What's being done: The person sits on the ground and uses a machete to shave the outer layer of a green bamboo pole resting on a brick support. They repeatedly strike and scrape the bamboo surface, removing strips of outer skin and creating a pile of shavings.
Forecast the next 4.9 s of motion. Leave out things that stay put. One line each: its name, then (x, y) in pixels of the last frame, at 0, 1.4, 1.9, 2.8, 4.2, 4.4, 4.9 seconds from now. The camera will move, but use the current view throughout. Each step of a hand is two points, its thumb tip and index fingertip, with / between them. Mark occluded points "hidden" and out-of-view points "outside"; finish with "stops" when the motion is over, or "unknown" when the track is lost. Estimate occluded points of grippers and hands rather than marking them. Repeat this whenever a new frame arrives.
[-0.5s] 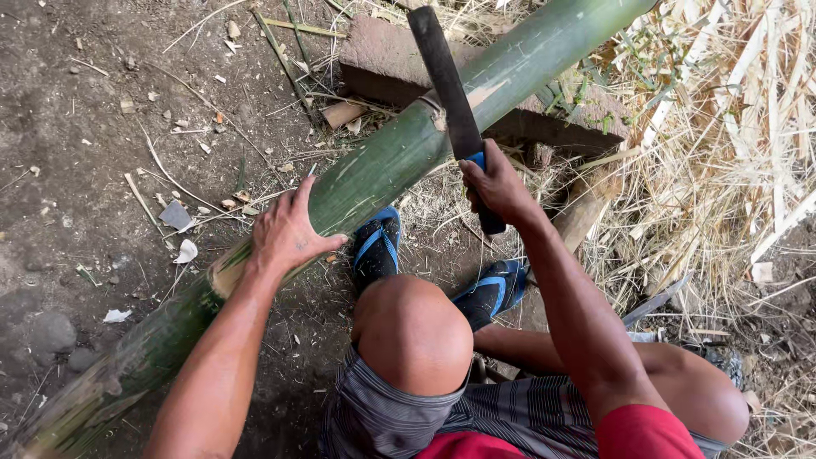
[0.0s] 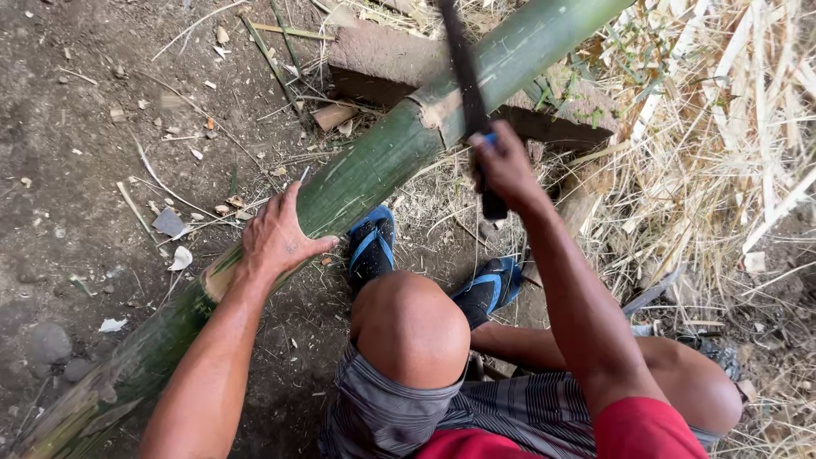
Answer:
machete with blue and black handle: (473, 102) (534, 86) (370, 176) (485, 105) (463, 106) (517, 85) (510, 104)
right hand: (477, 140)/(480, 139) (499, 110)/(502, 111) (411, 204)/(418, 202) (471, 133)/(474, 143) (468, 133)/(469, 131) (489, 113)/(493, 111) (524, 159)/(544, 160)

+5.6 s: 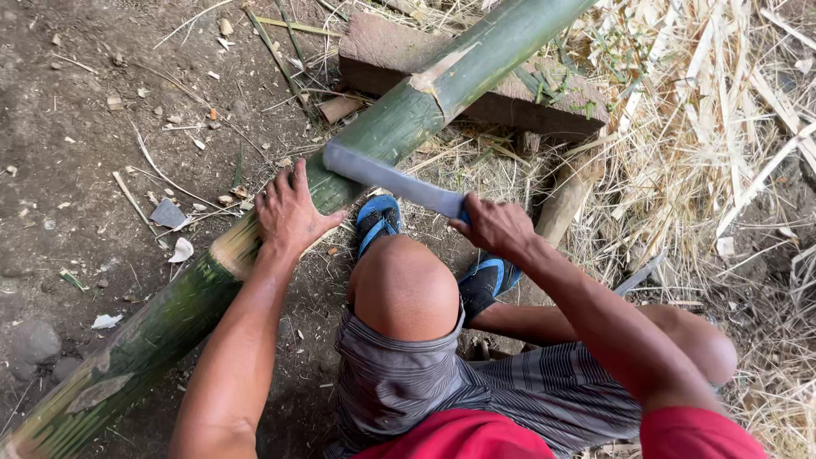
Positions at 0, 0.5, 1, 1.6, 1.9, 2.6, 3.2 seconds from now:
machete with blue and black handle: (414, 189) (443, 143) (469, 105) (427, 84) (395, 160) (408, 131) (526, 89)
green bamboo pole: (316, 186) (313, 188) (335, 201) (311, 185) (304, 183) stops
left hand: (344, 218)/(297, 155) (344, 216)/(297, 158) (320, 173)/(307, 189) (317, 224)/(278, 161) (317, 209)/(275, 151) (317, 206)/(284, 158) (315, 204)/(287, 163)
right hand: (478, 204)/(490, 198) (469, 197)/(486, 195) (458, 165)/(477, 169) (425, 145)/(451, 135) (441, 196)/(459, 195) (463, 167)/(469, 173) (509, 128)/(509, 148)

